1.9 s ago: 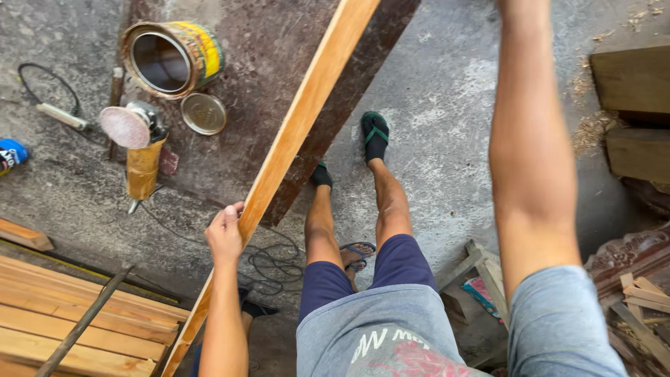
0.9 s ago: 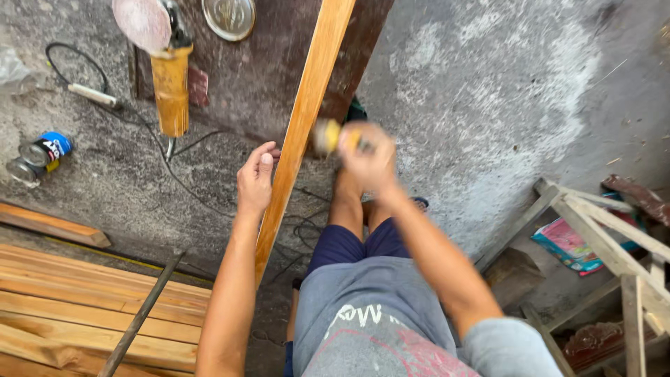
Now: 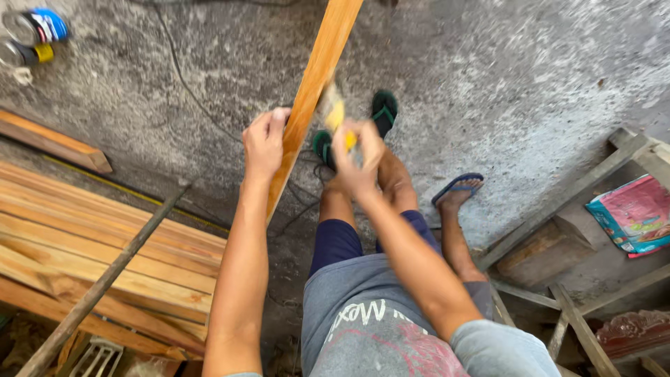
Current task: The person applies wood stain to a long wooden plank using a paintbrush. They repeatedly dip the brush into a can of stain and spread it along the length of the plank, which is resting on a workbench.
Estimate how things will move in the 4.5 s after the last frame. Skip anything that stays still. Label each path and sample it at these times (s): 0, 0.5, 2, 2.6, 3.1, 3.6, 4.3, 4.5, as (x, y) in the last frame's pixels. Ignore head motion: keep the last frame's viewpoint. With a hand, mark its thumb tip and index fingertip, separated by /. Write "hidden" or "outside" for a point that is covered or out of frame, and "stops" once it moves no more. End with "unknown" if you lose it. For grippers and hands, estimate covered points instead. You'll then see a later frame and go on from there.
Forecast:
long wooden plank: (312, 84) (292, 131) (388, 25) (401, 7) (312, 83) (304, 133) (317, 150) (309, 153)
yellow-handled paintbrush: (339, 120) (352, 102) hidden hidden hidden hidden (412, 103) (341, 188)
left hand: (280, 109)/(285, 111) (269, 117)/(280, 122) (287, 181)/(291, 178) (289, 183)/(293, 179) (271, 187)/(271, 179) (282, 220)/(275, 205) (286, 217)/(281, 206) (284, 214)/(279, 204)
right hand: (340, 133)/(346, 132) (349, 121)/(354, 122) unknown

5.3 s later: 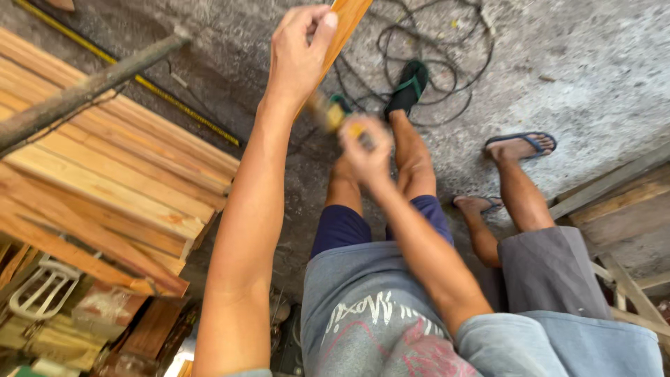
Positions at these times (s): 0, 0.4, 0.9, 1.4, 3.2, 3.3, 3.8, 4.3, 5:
long wooden plank: (341, 29) (331, 51) hidden hidden hidden hidden hidden hidden hidden
yellow-handled paintbrush: (341, 120) (311, 151) (352, 159) outside hidden hidden hidden hidden hidden
left hand: (329, 20)/(325, 14) (325, 36)/(322, 37) (246, 119)/(238, 102) (369, 167)/(366, 147) unknown
right hand: (342, 131)/(346, 124) (319, 156)/(323, 149) (355, 174)/(359, 168) (667, 179)/outside unknown

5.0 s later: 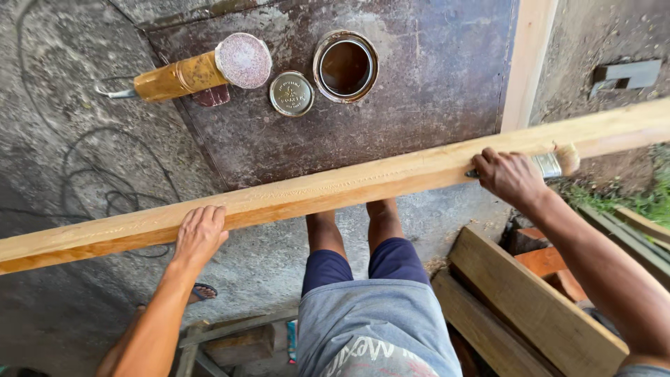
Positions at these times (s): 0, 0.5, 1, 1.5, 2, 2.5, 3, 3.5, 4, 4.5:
long wooden plank: (351, 185) (352, 183) (343, 166) (333, 171) (329, 174) (328, 173) (323, 176) (379, 158) (571, 130) (606, 115)
yellow-handled paintbrush: (536, 165) (535, 152) (524, 107) (506, 124) (400, 105) (375, 81) (367, 86) (448, 113) outside outside
left hand: (226, 234)/(223, 209) (224, 210)/(224, 188) (210, 183)/(205, 147) (337, 213)/(345, 194) (351, 195)/(351, 189) (350, 195)/(350, 190) (347, 193)/(348, 189) (340, 182)/(341, 176) (506, 183)/(532, 161) (591, 138)/(611, 137)
right hand: (483, 167)/(485, 162) (485, 153)/(477, 145) (477, 123)/(462, 112) (516, 142)/(517, 108) (406, 104)/(414, 101) (368, 84)/(375, 79) (364, 83)/(371, 78) (467, 118)/(471, 111) outside outside

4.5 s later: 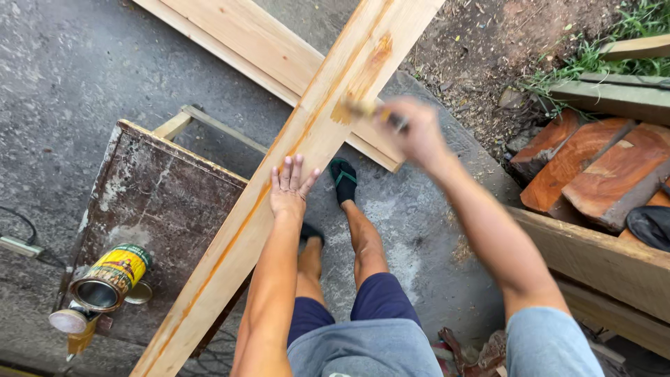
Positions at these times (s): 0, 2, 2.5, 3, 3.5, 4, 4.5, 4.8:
long wooden plank: (288, 168) (340, 108) (339, 109) (340, 109) (327, 127) (312, 138) (295, 169) (231, 262)
yellow-handled paintbrush: (372, 112) hidden outside outside (426, 41) outside (363, 38) (150, 219)
left hand: (295, 190)/(317, 166) (303, 189)/(324, 168) (306, 187)/(325, 166) (309, 185)/(328, 163) (304, 182)/(326, 162) (307, 172)/(331, 150) (306, 195)/(331, 153) (279, 236)/(252, 219)

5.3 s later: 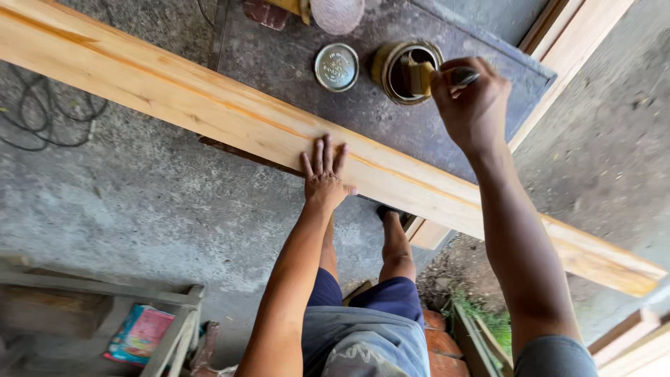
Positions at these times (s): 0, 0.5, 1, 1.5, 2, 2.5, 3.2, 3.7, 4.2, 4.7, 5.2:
long wooden plank: (325, 150) (318, 140) (356, 146) (440, 182) (455, 182) (419, 164) (453, 191) (443, 193) (454, 186) (459, 191) (460, 196)
yellow-handled paintbrush: (433, 79) (423, 55) (491, 80) (473, 184) (596, 263) (413, 188) (487, 237) (530, 268) (581, 285) (637, 307) (626, 300)
left hand: (358, 186)/(345, 138) (359, 183)/(347, 137) (366, 181)/(353, 133) (370, 179)/(346, 129) (374, 171)/(354, 116) (353, 168)/(330, 132) (383, 186)/(361, 154) (375, 183)/(365, 173) (400, 191)/(383, 183) (410, 201)/(397, 193) (414, 205)/(399, 198)
right hand: (436, 67)/(439, 62) (416, 52)/(426, 53) (504, 71)/(506, 72) (480, 192)/(483, 186) (597, 268)/(600, 267) (410, 200)/(419, 195) (484, 249)/(492, 247) (521, 278)/(530, 281) (586, 294)/(587, 295) (643, 315)/(634, 315) (624, 308)/(626, 309)

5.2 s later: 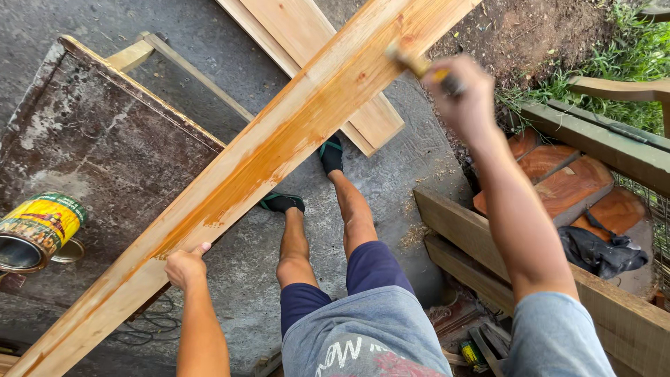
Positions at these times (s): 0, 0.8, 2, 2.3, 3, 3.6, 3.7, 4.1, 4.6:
long wooden plank: (262, 159) (271, 161) (190, 217) (201, 223) (169, 248) (150, 280) (149, 282) (141, 288) (145, 287)
yellow-handled paintbrush: (424, 69) hidden (178, 285) (267, 220) (173, 271) outside outside outside outside
left hand: (209, 245)/(191, 259) (211, 252)/(190, 263) (164, 281)/(122, 284) (149, 291)/(124, 299) (140, 290)/(123, 301) (143, 299)/(136, 299) stops

